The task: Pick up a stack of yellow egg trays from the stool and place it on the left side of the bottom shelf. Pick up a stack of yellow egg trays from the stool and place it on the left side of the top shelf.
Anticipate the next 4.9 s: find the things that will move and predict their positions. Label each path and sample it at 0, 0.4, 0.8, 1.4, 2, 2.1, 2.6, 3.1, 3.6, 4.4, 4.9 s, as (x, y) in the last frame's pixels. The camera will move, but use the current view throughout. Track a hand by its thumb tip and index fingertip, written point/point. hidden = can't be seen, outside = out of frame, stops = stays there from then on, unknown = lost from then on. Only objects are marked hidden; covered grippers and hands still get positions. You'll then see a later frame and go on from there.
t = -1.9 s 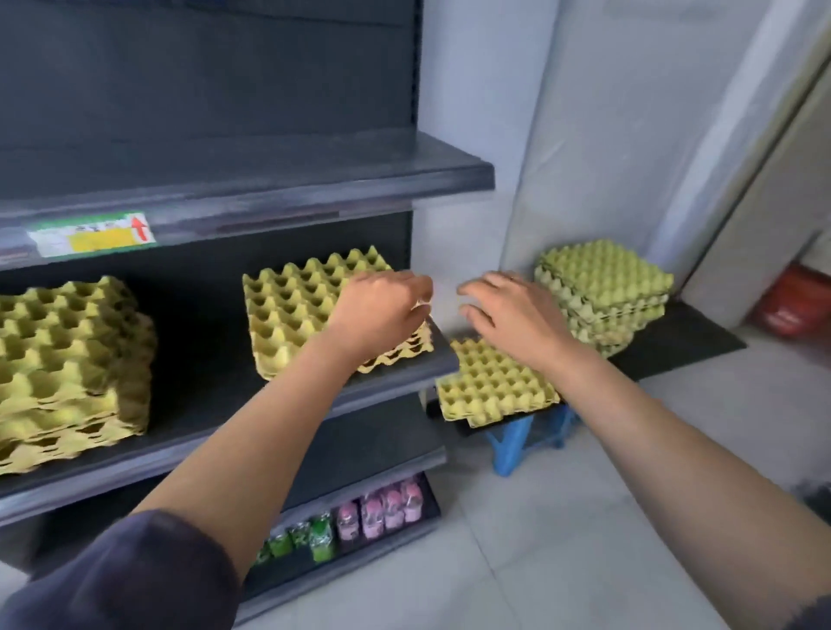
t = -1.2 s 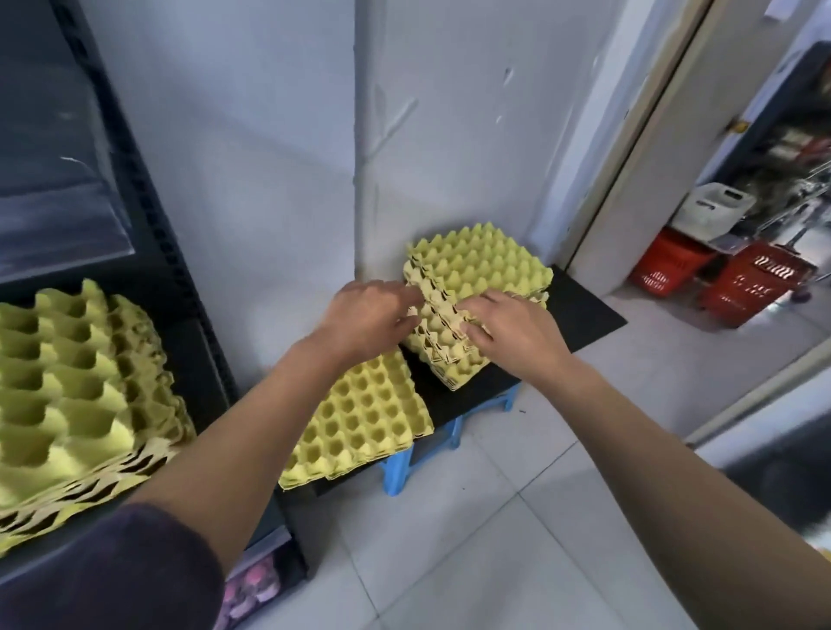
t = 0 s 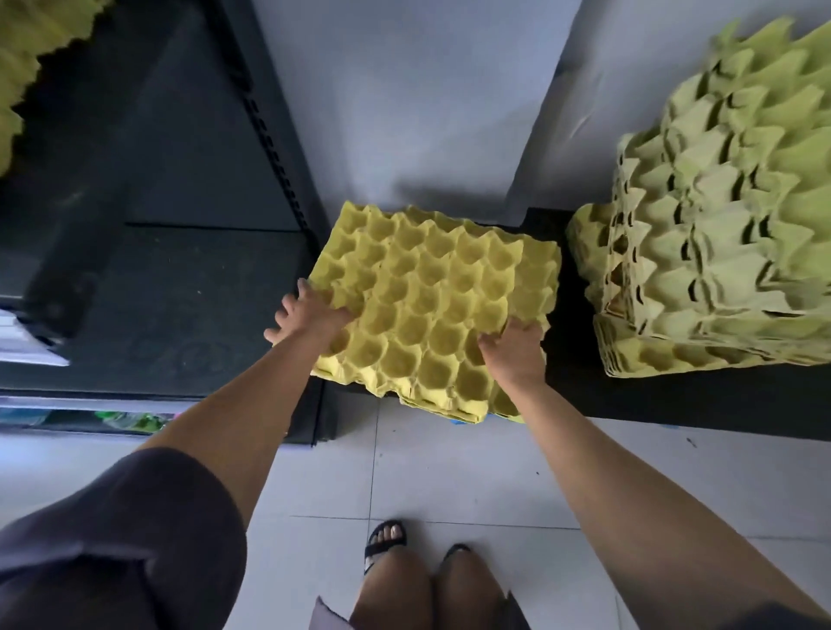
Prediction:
stack of yellow egg trays: (418, 307) (422, 293) (526, 157) outside outside outside outside outside outside stops
left hand: (351, 311)/(300, 279) (325, 296)/(297, 267) (369, 121)/(301, 79) unknown
right hand: (485, 334)/(507, 325) (529, 330)/(523, 306) (703, 174)/(733, 153) unknown

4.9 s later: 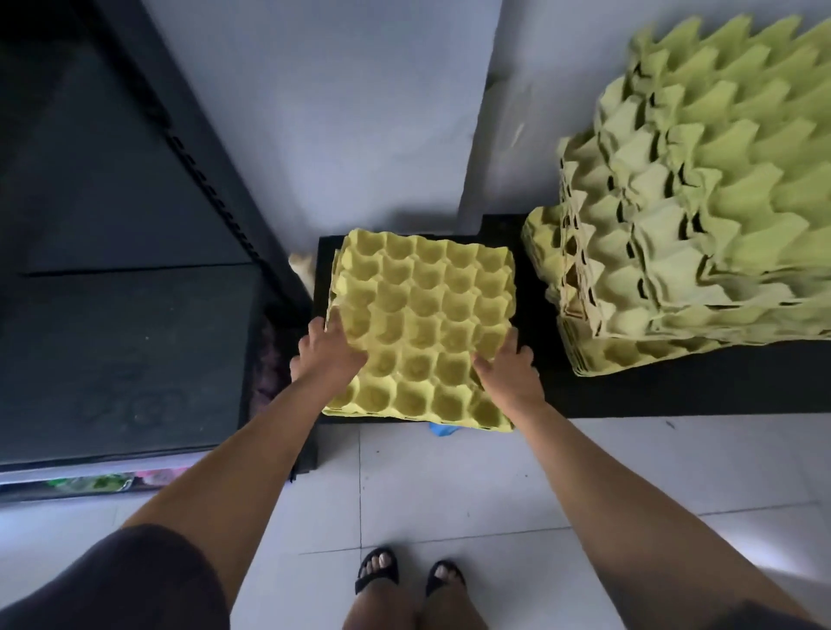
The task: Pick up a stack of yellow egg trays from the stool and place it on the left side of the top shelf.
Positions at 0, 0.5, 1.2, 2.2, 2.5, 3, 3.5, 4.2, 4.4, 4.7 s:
stack of yellow egg trays: (419, 325) (425, 299) (464, 177) hidden hidden hidden hidden outside outside outside
left hand: (366, 353)/(333, 307) (377, 315)/(325, 289) (346, 148)/(186, 84) unknown
right hand: (473, 351)/(516, 327) (479, 345)/(516, 307) (704, 191)/outside unknown

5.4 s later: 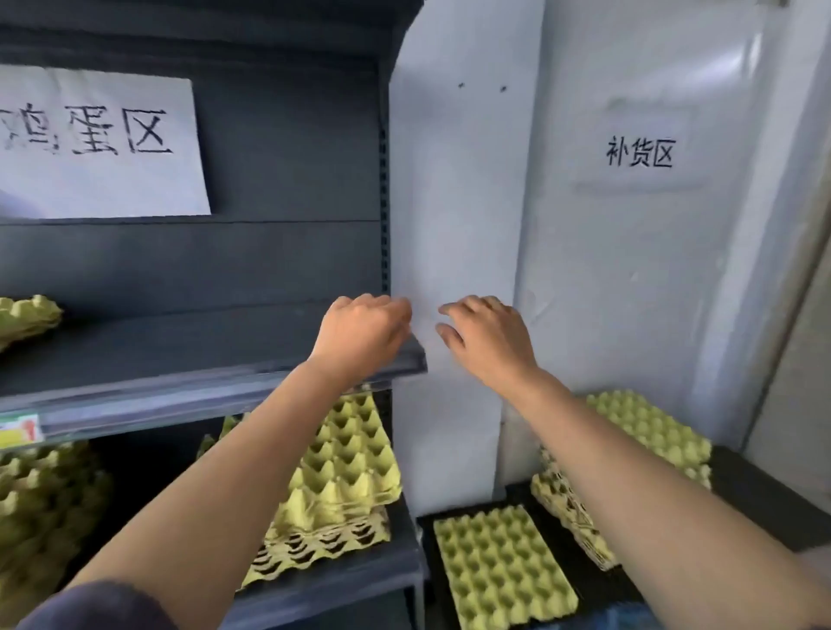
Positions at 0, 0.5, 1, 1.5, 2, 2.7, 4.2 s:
stack of yellow egg trays: (647, 426) (647, 426) (647, 426) (647, 426) (648, 403) (643, 371) (291, 295)
left hand: (403, 320)/(400, 317) (598, 346)/(596, 338) (657, 399)/(653, 396) (632, 428)/(627, 421) (617, 446)/(585, 417) (626, 391)/(592, 373) (310, 283)/(301, 278)
right hand: (442, 327)/(447, 319) (607, 354)/(603, 344) (691, 398)/(683, 392) (684, 420)/(685, 414) (678, 435)/(683, 426) (688, 389)/(690, 380) (453, 278)/(444, 268)

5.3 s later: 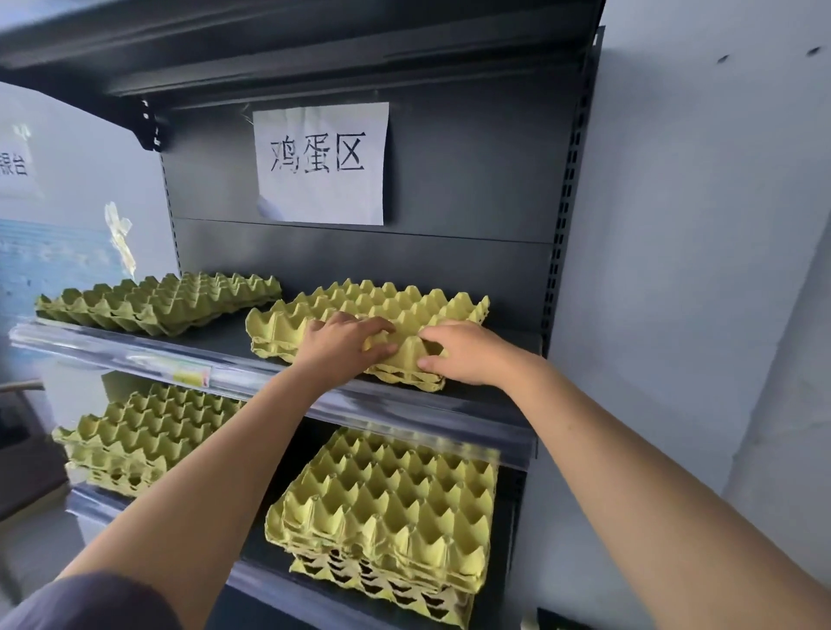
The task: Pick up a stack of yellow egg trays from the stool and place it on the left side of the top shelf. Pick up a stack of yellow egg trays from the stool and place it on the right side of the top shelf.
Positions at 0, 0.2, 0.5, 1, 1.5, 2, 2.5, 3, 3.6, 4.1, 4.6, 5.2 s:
stack of yellow egg trays: (370, 327) (368, 327) (373, 309) stops
stack of pale yellow egg trays: outside outside outside outside outside outside outside outside outside outside (566, 433) (403, 248)
left hand: (397, 341)/(391, 325) (403, 329)/(398, 313) (507, 332)/(502, 329) outside outside outside outside outside outside outside (387, 615)/(274, 550) (374, 354)/(397, 284)
right hand: (416, 358)/(415, 331) (422, 347)/(422, 321) (531, 344)/(530, 325) outside outside outside outside outside outside outside (688, 583)/(667, 419) (451, 294)/(517, 252)

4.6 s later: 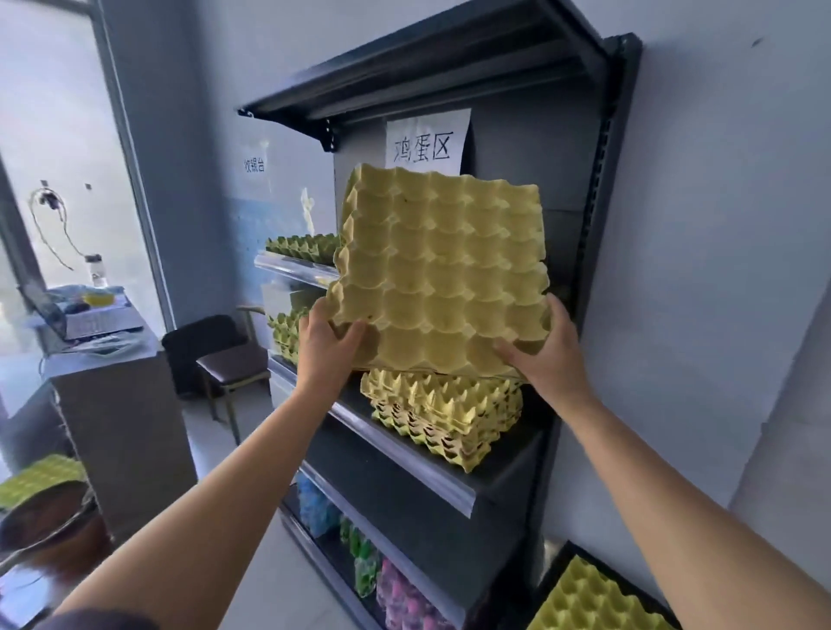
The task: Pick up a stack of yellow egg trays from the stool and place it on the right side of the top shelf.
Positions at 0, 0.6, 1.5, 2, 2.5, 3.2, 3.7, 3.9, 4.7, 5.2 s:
stack of pale yellow egg trays: (444, 270) (442, 207) (444, 243) (438, 238) stops
left hand: (365, 319)/(336, 298) (407, 261)/(422, 223) (416, 248)/(418, 238) (490, 236)/(495, 230) (825, 340)/outside outside outside outside outside outside/(790, 425)
right hand: (485, 338)/(537, 295) (451, 230)/(504, 209) (452, 236)/(478, 233) (522, 245)/(540, 232) outside outside outside outside outside outside

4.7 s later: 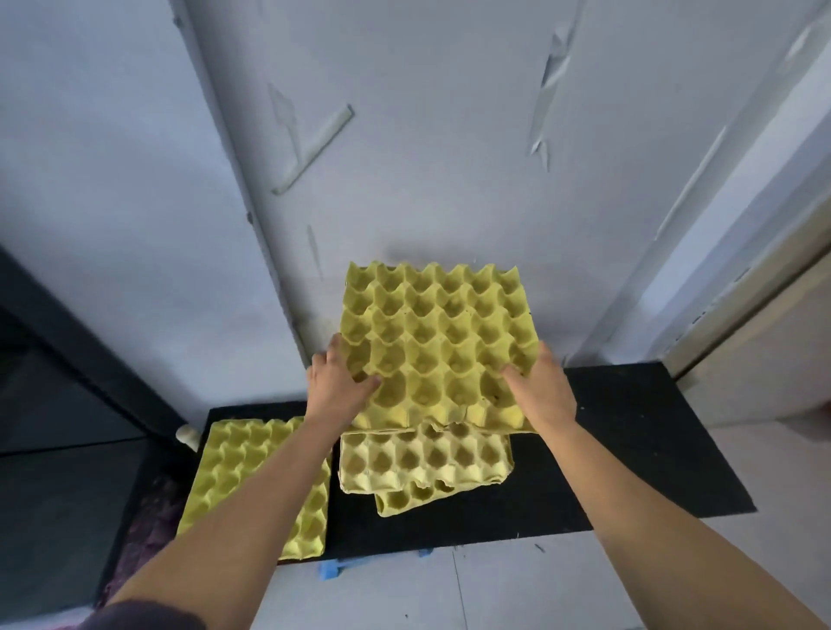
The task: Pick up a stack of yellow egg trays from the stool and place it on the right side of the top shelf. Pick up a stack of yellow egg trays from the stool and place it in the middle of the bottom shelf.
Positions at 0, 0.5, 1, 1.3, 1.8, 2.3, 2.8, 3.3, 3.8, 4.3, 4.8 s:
stack of yellow egg trays: (439, 344) (338, 250) (27, 381) outside outside outside outside outside outside outside hidden
left hand: (379, 373)/(334, 331) (219, 322)/(114, 248) unknown
right hand: (500, 364)/(527, 355) (422, 296)/(481, 247) (72, 490)/(181, 352) outside outside outside outside outside outside (202, 462)/(216, 428) (456, 431)/(455, 402)

